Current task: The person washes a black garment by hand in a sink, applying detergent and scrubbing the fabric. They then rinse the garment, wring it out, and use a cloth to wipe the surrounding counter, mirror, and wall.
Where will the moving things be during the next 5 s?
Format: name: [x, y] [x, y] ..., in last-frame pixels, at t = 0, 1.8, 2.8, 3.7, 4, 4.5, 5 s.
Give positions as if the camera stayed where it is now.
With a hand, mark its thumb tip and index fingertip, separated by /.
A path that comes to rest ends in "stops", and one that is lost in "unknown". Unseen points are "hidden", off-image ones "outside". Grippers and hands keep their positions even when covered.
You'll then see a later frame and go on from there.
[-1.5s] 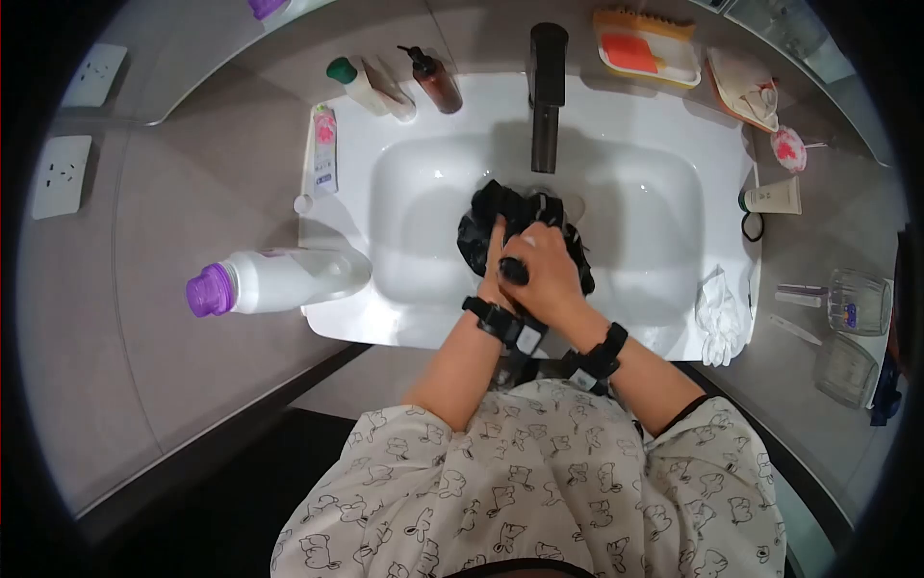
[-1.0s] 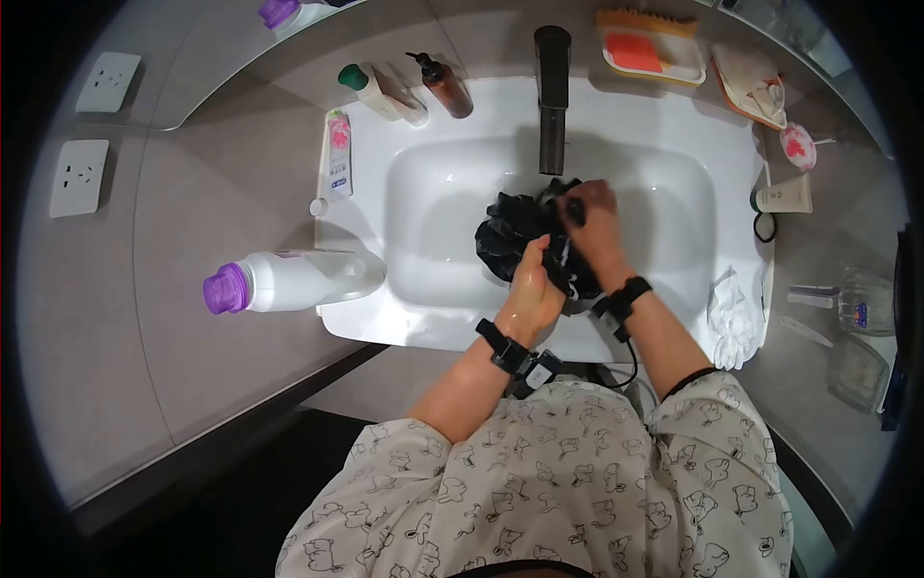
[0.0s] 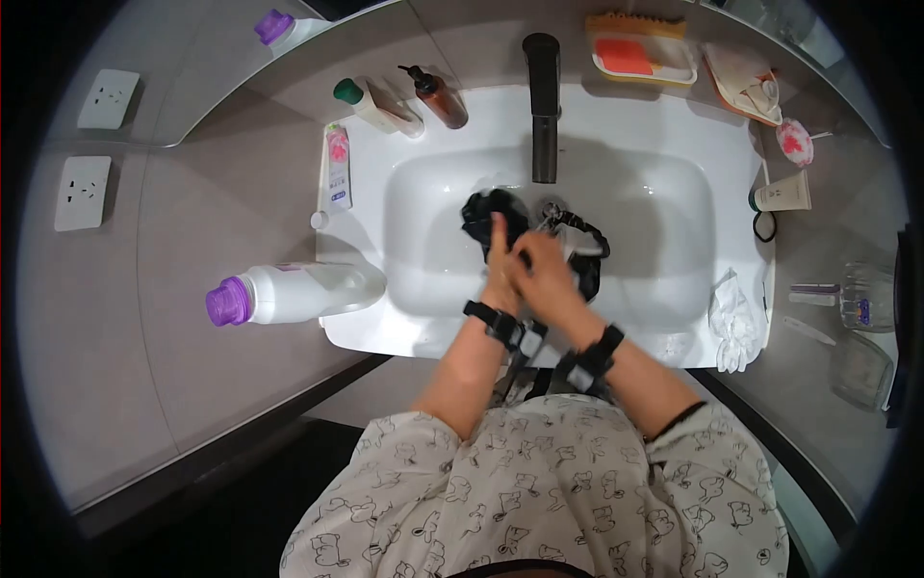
black garment with white trim: [520, 228] [568, 218] [580, 224] [548, 243] [534, 226] [522, 230] [547, 235]
left hand: [512, 223]/[542, 228] [545, 230]/[567, 231] [543, 230]/[567, 229] [538, 229]/[558, 221] [541, 246]/[554, 240] [470, 221]/[509, 229] [496, 228]/[527, 228]
right hand: [516, 253]/[523, 243] [566, 225]/[571, 212] [538, 232]/[545, 220] [553, 207]/[558, 206] [580, 219]/[585, 210] [491, 256]/[497, 231] [514, 241]/[522, 219]

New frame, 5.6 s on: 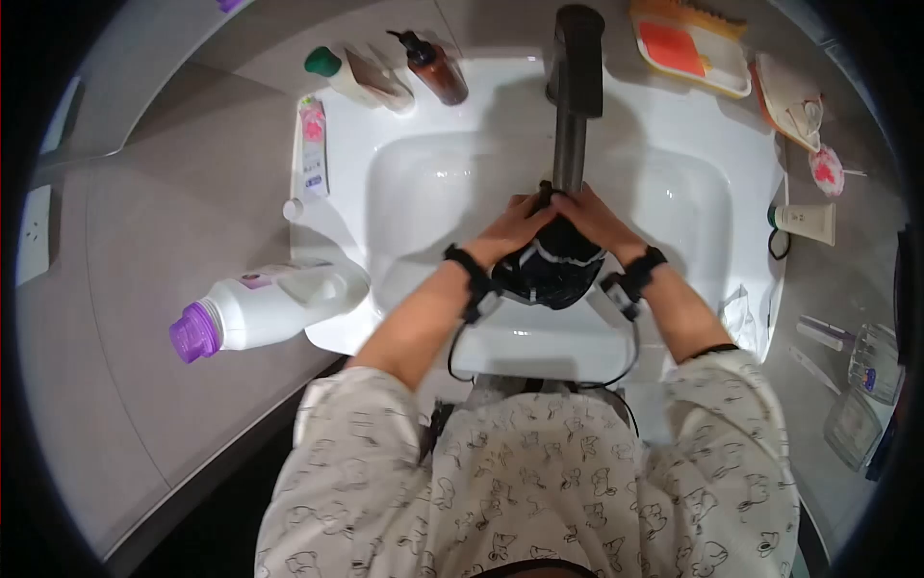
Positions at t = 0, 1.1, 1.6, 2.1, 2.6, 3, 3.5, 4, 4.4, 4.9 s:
black garment with white trim: [552, 257] [555, 250] [557, 252] [560, 233] [551, 229] [559, 224] [551, 241] stops
left hand: [553, 224]/[537, 202] [554, 259]/[543, 216] [543, 243]/[545, 205] [543, 181]/[541, 176] [534, 206]/[529, 186] [544, 191]/[541, 178] [539, 186]/[532, 188] [544, 197]/[538, 183] [552, 206]/[540, 188] [552, 210]/[539, 193]
right hand: [559, 216]/[558, 187] [566, 251]/[568, 234] [568, 241]/[566, 221] [575, 173]/[570, 178] [555, 195]/[556, 189] [563, 189]/[559, 186] [565, 198]/[562, 189] [569, 203]/[566, 193] [556, 205]/[558, 196] [562, 205]/[564, 196]

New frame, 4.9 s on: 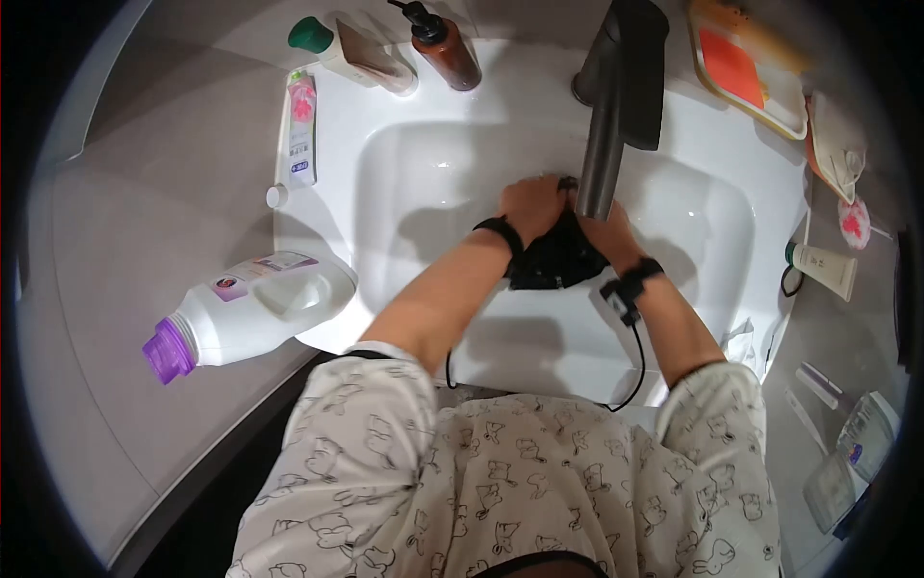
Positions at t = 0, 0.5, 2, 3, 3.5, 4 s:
black garment with white trim: [560, 249] [566, 241] [548, 227] [550, 270] [549, 237] [536, 238]
left hand: [562, 217]/[550, 195] [565, 223]/[557, 185] [556, 220]/[552, 187] [545, 243]/[548, 221] [528, 246]/[550, 184] [418, 262]/[423, 206]
right hand: [574, 214]/[577, 203] [589, 197]/[590, 183] [572, 218]/[572, 195] [563, 245]/[567, 225] [581, 249]/[569, 207] [723, 236]/[712, 219]

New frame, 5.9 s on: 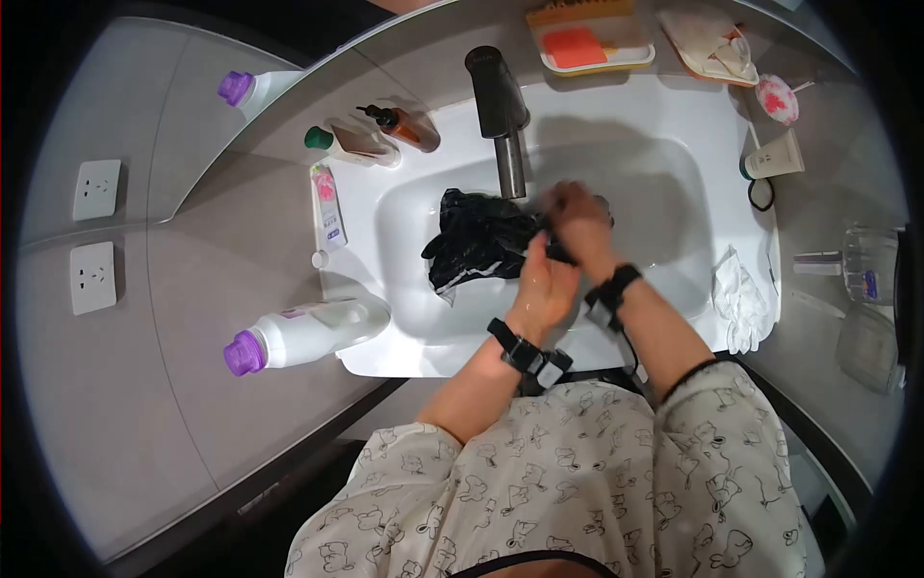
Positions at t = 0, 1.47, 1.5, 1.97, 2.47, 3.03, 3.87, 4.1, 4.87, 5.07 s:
black garment with white trim: [494, 238] [502, 236] [504, 236] [498, 235] [500, 239] [479, 223] [491, 231] [534, 234] [529, 238] [514, 239]
left hand: [542, 233]/[564, 223] [560, 230]/[587, 227] [551, 227]/[581, 223] [525, 249]/[544, 237] [524, 244]/[536, 232] [518, 215]/[539, 213] [533, 240]/[550, 232] [550, 268]/[559, 259] [556, 260]/[563, 248] [545, 235]/[563, 228]
right hand: [540, 220]/[548, 219] [547, 201]/[558, 200] [544, 209]/[554, 206] [516, 275]/[524, 263] [549, 207]/[554, 206] [527, 237]/[533, 228] [534, 226]/[537, 223] [594, 206]/[591, 207] [516, 267]/[518, 258] [540, 211]/[544, 203]

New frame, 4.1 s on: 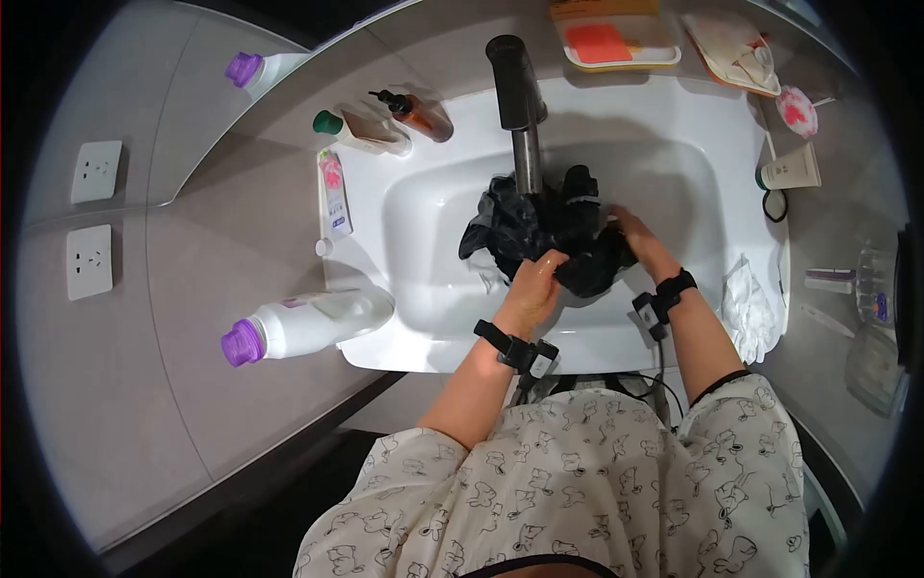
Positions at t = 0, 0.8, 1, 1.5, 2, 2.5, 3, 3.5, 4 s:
black garment with white trim: [546, 231] [541, 235] [526, 236] [561, 246] [531, 261] [568, 256] [534, 240] [536, 256] [540, 259]
left hand: [561, 268]/[571, 258] [567, 259]/[574, 247] [559, 234]/[577, 227] [569, 258]/[559, 272] [478, 252]/[512, 233] [524, 247]/[565, 248] [555, 234]/[575, 234] [495, 235]/[525, 229] [575, 277]/[577, 285]
right hand: [608, 206]/[604, 207] [527, 265]/[530, 255] [554, 208]/[559, 200] [612, 213]/[601, 210] [598, 278]/[571, 262] [596, 208]/[584, 188] [558, 209]/[575, 218] [723, 183]/[689, 206] [674, 192]/[628, 202]

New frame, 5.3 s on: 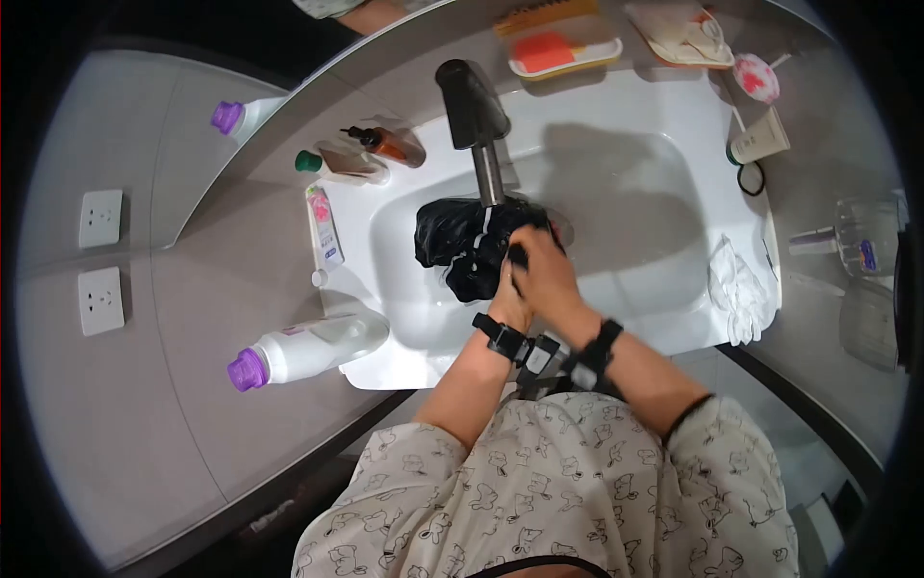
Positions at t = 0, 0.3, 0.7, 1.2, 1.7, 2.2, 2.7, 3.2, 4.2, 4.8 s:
black garment with white trim: [476, 243] [477, 240] [471, 238] [493, 238] [478, 231] [523, 253] [514, 255] [536, 244] [531, 252] [526, 229]
left hand: [521, 241]/[543, 228] [513, 231]/[540, 227] [498, 254]/[525, 244] [519, 226]/[541, 218] [497, 231]/[519, 220] [512, 255]/[530, 259] [510, 228]/[496, 211] [525, 219]/[514, 207] [511, 240]/[509, 222] [473, 218]/[466, 216]
right hand: [523, 253]/[523, 229] [530, 233]/[540, 213] [501, 284]/[514, 275] [521, 207]/[537, 193] [498, 240]/[506, 228] [530, 202]/[540, 192] [501, 216]/[508, 203] [538, 216]/[550, 202] [553, 239]/[535, 222] [566, 183]/[566, 179]

